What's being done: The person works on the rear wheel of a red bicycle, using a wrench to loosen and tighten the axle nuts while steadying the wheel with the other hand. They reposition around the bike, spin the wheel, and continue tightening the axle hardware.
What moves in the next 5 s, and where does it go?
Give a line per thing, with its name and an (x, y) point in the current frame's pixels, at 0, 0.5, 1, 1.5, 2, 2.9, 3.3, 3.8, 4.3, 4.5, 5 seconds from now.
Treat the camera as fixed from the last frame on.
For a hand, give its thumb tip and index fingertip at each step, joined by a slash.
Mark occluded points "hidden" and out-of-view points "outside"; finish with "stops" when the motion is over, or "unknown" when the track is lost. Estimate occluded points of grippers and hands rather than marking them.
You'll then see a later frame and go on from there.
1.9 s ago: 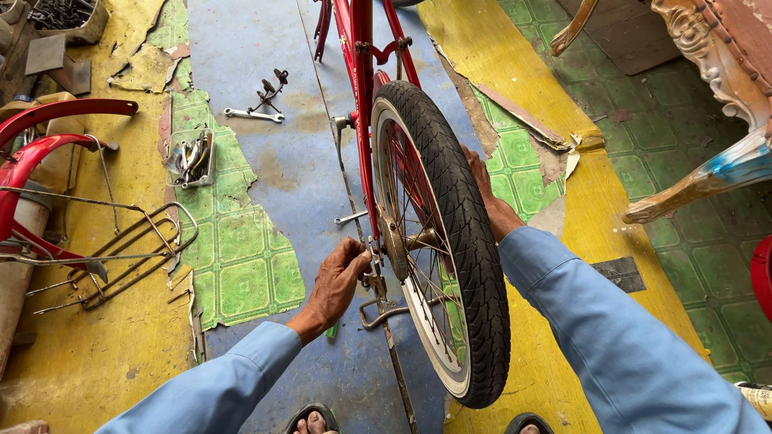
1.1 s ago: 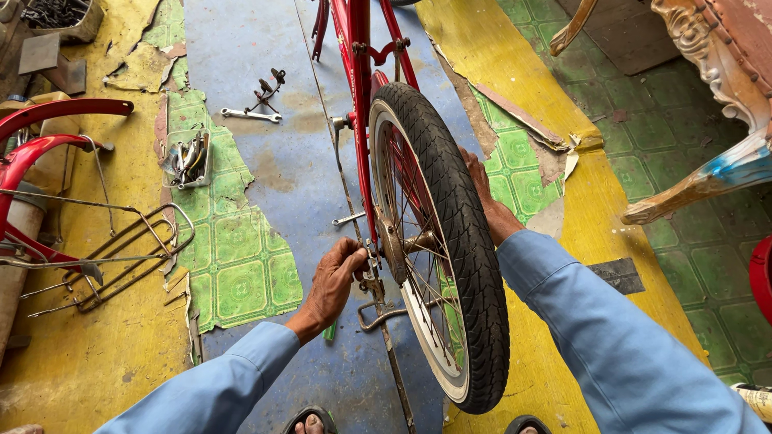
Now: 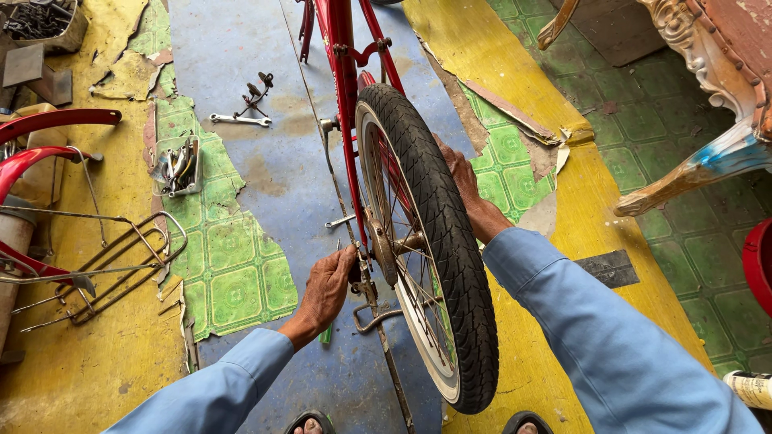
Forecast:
right hand: (411, 177)/(423, 120) (412, 168)/(422, 116) (411, 171)/(424, 119) (413, 168)/(422, 121) (414, 168)/(421, 122) (413, 156)/(418, 121) (411, 172)/(423, 118) (413, 168)/(421, 118) (415, 168)/(424, 123) (416, 185)/(427, 132) (416, 179)/(425, 132)

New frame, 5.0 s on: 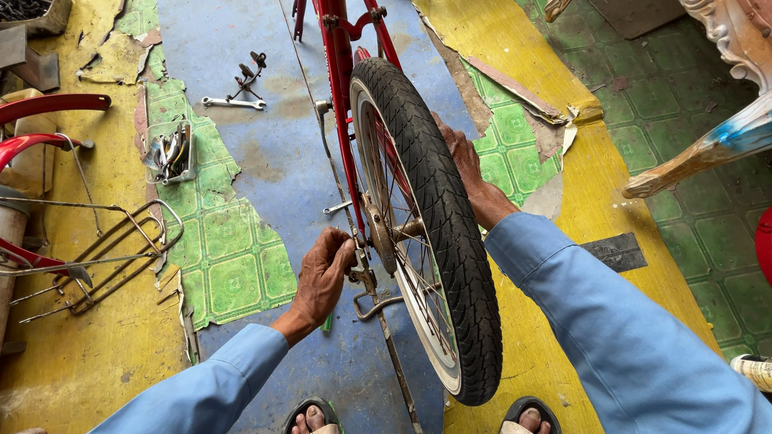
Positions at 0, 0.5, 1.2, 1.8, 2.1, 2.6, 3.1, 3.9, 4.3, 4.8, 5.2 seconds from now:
left hand: (349, 240)/(351, 252) (350, 238)/(350, 258) (349, 239)/(349, 264) (349, 241)/(350, 257) (347, 237)/(344, 265) (348, 239)/(351, 261) (348, 239)/(348, 264) (348, 239)/(345, 268) (349, 240)/(349, 259) stops
right hand: (416, 162)/(426, 111) (413, 152)/(423, 99) (413, 158)/(423, 108) (414, 163)/(426, 106) (413, 161)/(425, 107) (413, 153)/(423, 106) (414, 151)/(420, 107) (413, 152)/(423, 98) (415, 156)/(422, 104) (415, 153)/(425, 102) (413, 145)/(420, 103)

